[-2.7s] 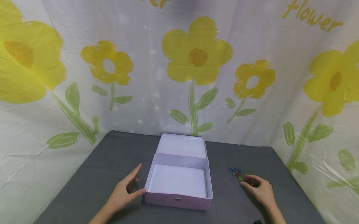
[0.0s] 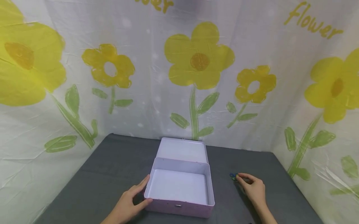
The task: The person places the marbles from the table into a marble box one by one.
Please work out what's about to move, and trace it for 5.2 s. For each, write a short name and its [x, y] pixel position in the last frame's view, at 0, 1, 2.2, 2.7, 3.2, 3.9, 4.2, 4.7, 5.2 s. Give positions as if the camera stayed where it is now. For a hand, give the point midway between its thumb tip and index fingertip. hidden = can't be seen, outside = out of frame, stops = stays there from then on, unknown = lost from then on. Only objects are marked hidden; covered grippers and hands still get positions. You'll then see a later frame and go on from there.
yellow-green marble: [237, 177] [219, 165] [181, 164] [181, 181] [177, 195] stops
right hand: [233, 175] [216, 165] [175, 164] [175, 179] [174, 176] [191, 165] [208, 164] [233, 172] [238, 178]

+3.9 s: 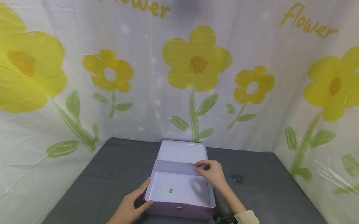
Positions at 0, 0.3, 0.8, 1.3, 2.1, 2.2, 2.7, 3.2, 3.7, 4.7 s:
red marble: [242, 182] [242, 182] [242, 182] [242, 182] [240, 179] [240, 179] [240, 176] [236, 172] [228, 168] [193, 163]
right hand: [192, 167] [209, 166] [235, 173] [239, 179] [237, 180] [237, 180] [236, 175] [232, 171] [225, 168] [190, 164]

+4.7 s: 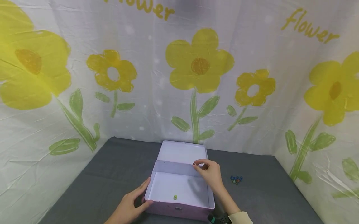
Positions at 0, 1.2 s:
red marble: [194, 164] [182, 178]
right hand: [191, 164] [179, 178]

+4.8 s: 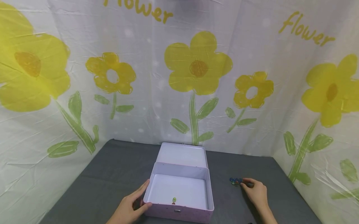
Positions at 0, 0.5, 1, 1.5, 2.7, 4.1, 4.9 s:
blue marble: [241, 180] [240, 180] [236, 178] [237, 176] [217, 165] [184, 170] [184, 183]
right hand: [239, 181] [237, 180] [233, 180] [234, 176] [213, 166] [181, 170] [182, 183]

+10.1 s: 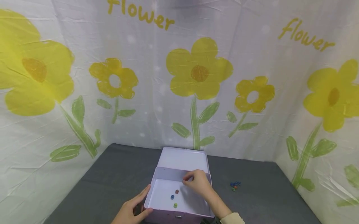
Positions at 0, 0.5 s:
gray-blue marble: [183, 180] [186, 190]
right hand: [180, 181] [184, 188]

